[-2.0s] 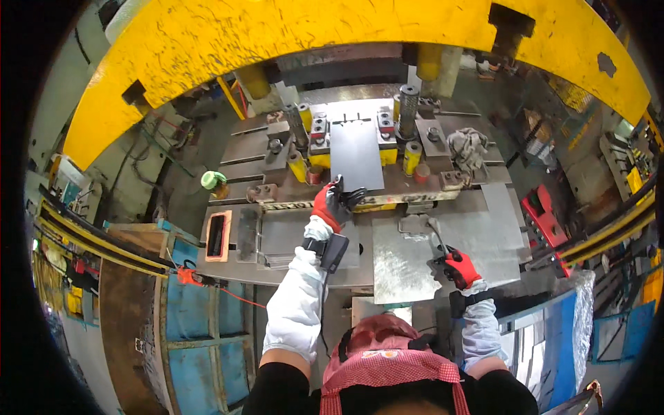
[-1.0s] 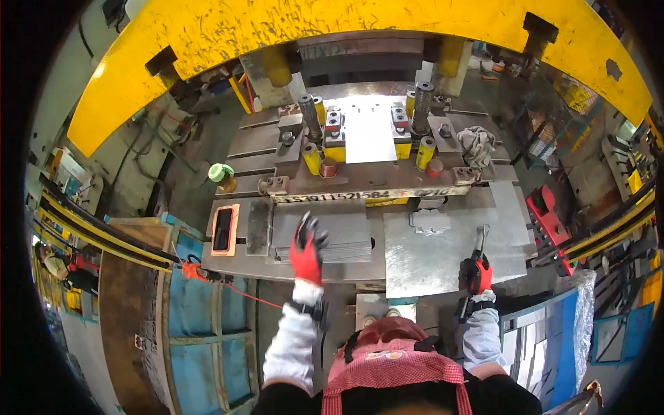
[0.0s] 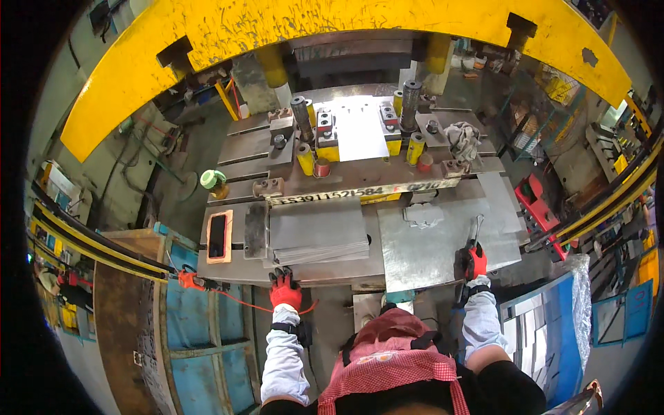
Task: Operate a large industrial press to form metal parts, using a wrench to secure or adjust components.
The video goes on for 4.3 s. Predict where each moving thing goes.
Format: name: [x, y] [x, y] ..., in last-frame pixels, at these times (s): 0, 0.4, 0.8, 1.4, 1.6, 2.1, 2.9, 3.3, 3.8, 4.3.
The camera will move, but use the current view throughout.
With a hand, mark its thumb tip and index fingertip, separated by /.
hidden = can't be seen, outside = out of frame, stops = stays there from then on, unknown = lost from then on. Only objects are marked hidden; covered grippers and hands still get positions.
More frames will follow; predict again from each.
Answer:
wrench-like steel pickup tool: [476, 234] [477, 233] [477, 232] [473, 232] [476, 237] [394, 131] [436, 231] [409, 237] [403, 175] [380, 140]
rectangular metal sheet: [361, 131] [361, 131] [361, 131] [361, 131] [361, 131] [361, 131] [341, 165] [370, 221] [386, 176] [363, 146]
left hand: [298, 286]/[288, 272] [297, 286]/[287, 272] [297, 285]/[287, 271] [295, 282]/[286, 270] [296, 286]/[286, 271] [340, 245]/[342, 239] [307, 195]/[304, 187] [330, 195]/[334, 189] [309, 168]/[333, 169] [348, 181]/[364, 174]
right hand: [466, 250]/[468, 247] [467, 249]/[470, 247] [465, 251]/[468, 245] [463, 250]/[467, 245] [463, 258]/[464, 250] [408, 159]/[406, 154] [449, 254]/[444, 239] [437, 262]/[429, 225] [422, 199]/[415, 197] [390, 157]/[384, 160]

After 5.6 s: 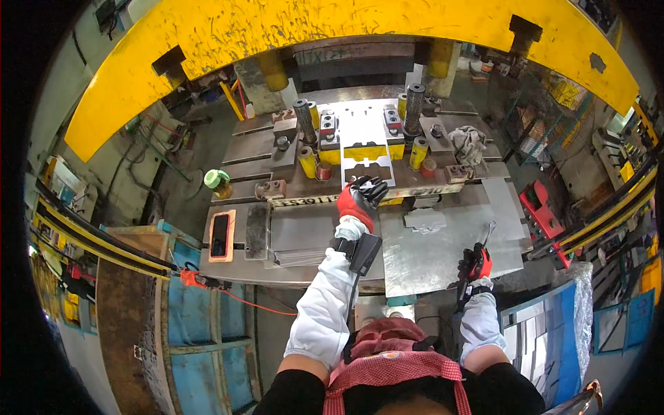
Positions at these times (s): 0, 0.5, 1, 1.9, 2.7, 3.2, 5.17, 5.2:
wrench-like steel pickup tool: [487, 240] [487, 239] [487, 240] [485, 238] [473, 205] [395, 165] [419, 250] [423, 246]
rectangular metal sheet: [364, 151] [365, 151] [364, 151] hidden [367, 160] [354, 196] hidden hidden
rectangular metal sheet: [309, 228] [309, 228] [309, 228] [309, 228] [309, 228] [309, 228] [338, 218] [343, 209]
small stamped metal plate: hidden hidden hidden hidden hidden [361, 145] [424, 214] [424, 214]
left hand: [355, 178]/[367, 178] [356, 179]/[368, 177] [351, 179]/[366, 176] [351, 179]/[364, 177] [355, 192]/[368, 186] [343, 254]/[345, 242] [341, 257]/[343, 239] [345, 249]/[349, 229]
right hand: [481, 244]/[469, 252] [482, 244]/[468, 252] [480, 245]/[466, 252] [478, 246]/[473, 247] [462, 230]/[463, 218] [412, 196]/[405, 189] [440, 276]/[427, 260] [444, 276]/[431, 259]

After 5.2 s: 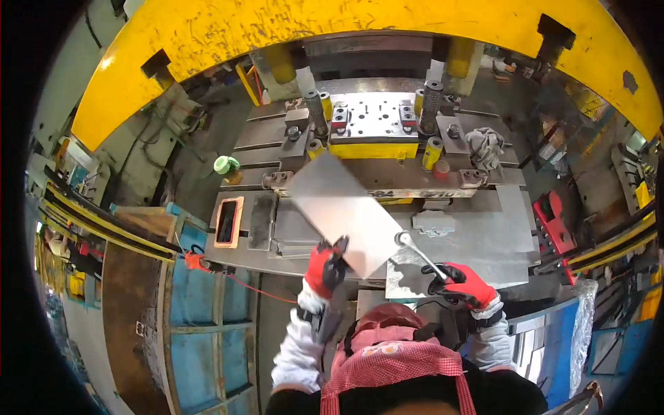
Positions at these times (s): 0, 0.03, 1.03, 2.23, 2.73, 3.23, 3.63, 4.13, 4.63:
wrench-like steel pickup tool: [423, 256] [428, 253] [419, 201] [419, 201] [420, 202] [418, 200] [420, 202] [407, 126] [457, 215]
rectangular metal sheet: [345, 214] [351, 205] [377, 144] [380, 144] [381, 143] [380, 143] [379, 143] [381, 151] [375, 155]
left hand: [344, 255]/[347, 237] [349, 247]/[354, 227] [358, 173]/[368, 173] [361, 171]/[373, 171] [357, 172]/[368, 171] [355, 169]/[372, 172] [363, 174]/[380, 174] [367, 176]/[380, 178] [358, 190]/[365, 181]
right hand: [441, 286]/[430, 268] [445, 287]/[435, 267] [437, 235]/[431, 226] [436, 233]/[433, 225] [439, 234]/[432, 229] [438, 236]/[431, 231] [436, 233]/[433, 229] [424, 161]/[414, 154] [468, 246]/[461, 229]

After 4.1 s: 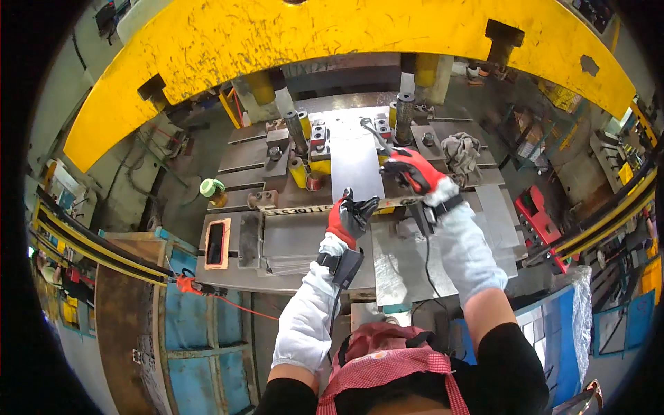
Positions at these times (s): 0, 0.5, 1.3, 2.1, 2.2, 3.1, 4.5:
wrench-like steel pickup tool: [379, 139] [435, 218] [459, 246] [468, 249] [467, 249] [467, 250] [470, 244]
rectangular metal sheet: [356, 166] [352, 169] [351, 145] stops
small stamped metal plate: hidden [411, 201] [413, 228] stops
left hand: [344, 191]/[357, 192] [338, 205]/[343, 196] [343, 166]/[356, 166] [282, 302]/[268, 285] [281, 301]/[268, 285] [276, 298]/[268, 284] [274, 299]/[263, 287]
right hand: [398, 171]/[387, 165] [450, 246]/[441, 231] [457, 266]/[454, 261] [463, 262]/[461, 265] [463, 262]/[459, 266] [464, 261]/[462, 265] [463, 258]/[461, 254]

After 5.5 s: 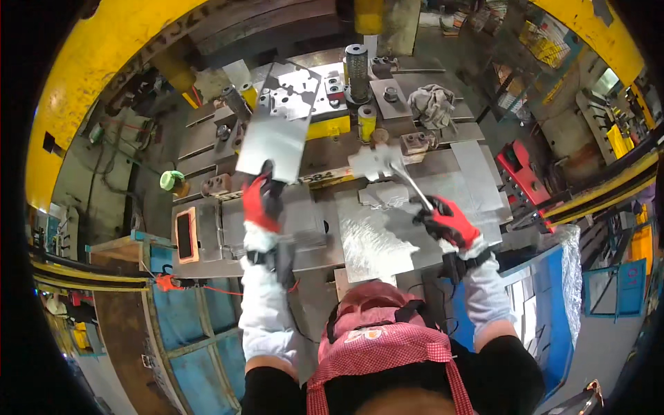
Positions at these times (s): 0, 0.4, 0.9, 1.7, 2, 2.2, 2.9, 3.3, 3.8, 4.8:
wrench-like steel pickup tool: [413, 187] [401, 205] [349, 202] [344, 115] [451, 193] [467, 215] [464, 214] [465, 211] [465, 213] [320, 128]
rectangular metal sheet: [278, 124] [275, 200] [322, 205] [302, 130] [303, 128] [303, 128] [303, 129] [302, 130] [302, 140] [302, 160]
small stamped metal plate: [376, 162] [383, 194] [383, 194] [383, 194] [383, 194] [383, 194] [383, 194] [383, 194] [383, 194] hidden
left hand: [278, 171]/[280, 164] [227, 189]/[226, 180] [254, 157]/[270, 150] [289, 167]/[307, 157] [294, 164]/[310, 155] [295, 162]/[310, 154] [296, 160]/[312, 154] [293, 161]/[308, 154] [295, 160]/[310, 154] [299, 208]/[310, 198]
right hand: [428, 215]/[418, 200] [416, 237]/[411, 217] [379, 239]/[366, 209] [339, 130]/[341, 122] [440, 213]/[447, 200] [454, 226]/[456, 230] [453, 224]/[456, 226] [451, 223]/[454, 222] [449, 225]/[452, 225] [332, 148]/[333, 148]

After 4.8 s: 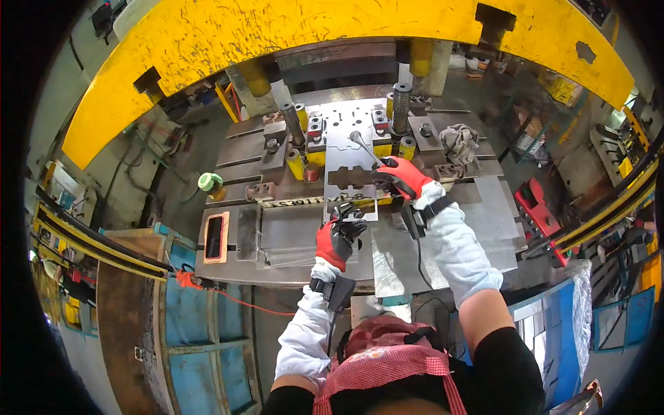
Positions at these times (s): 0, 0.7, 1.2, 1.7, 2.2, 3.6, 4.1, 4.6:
wrench-like steel pickup tool: [369, 153] [441, 229] [370, 223] [362, 212] [412, 236] [394, 199] stops
rectangular metal sheet: [350, 178] [131, 340] hidden hidden hidden hidden hidden hidden
rectangular metal sheet: [298, 228] [298, 228] [298, 228] [306, 225] [345, 183] [352, 153] stops
small stamped metal plate: [349, 138] [415, 216] [413, 218] hidden hidden hidden hidden hidden
left hand: [341, 222]/[351, 215] [166, 324]/[164, 316] [309, 301]/[314, 294] [315, 252]/[330, 245] [339, 216]/[341, 205] [341, 177]/[353, 174] stops
right hand: [379, 170]/[378, 171] [449, 250]/[442, 246] [393, 243]/[386, 234] [382, 238]/[377, 224] [426, 267]/[417, 251] [411, 226]/[407, 218] stops

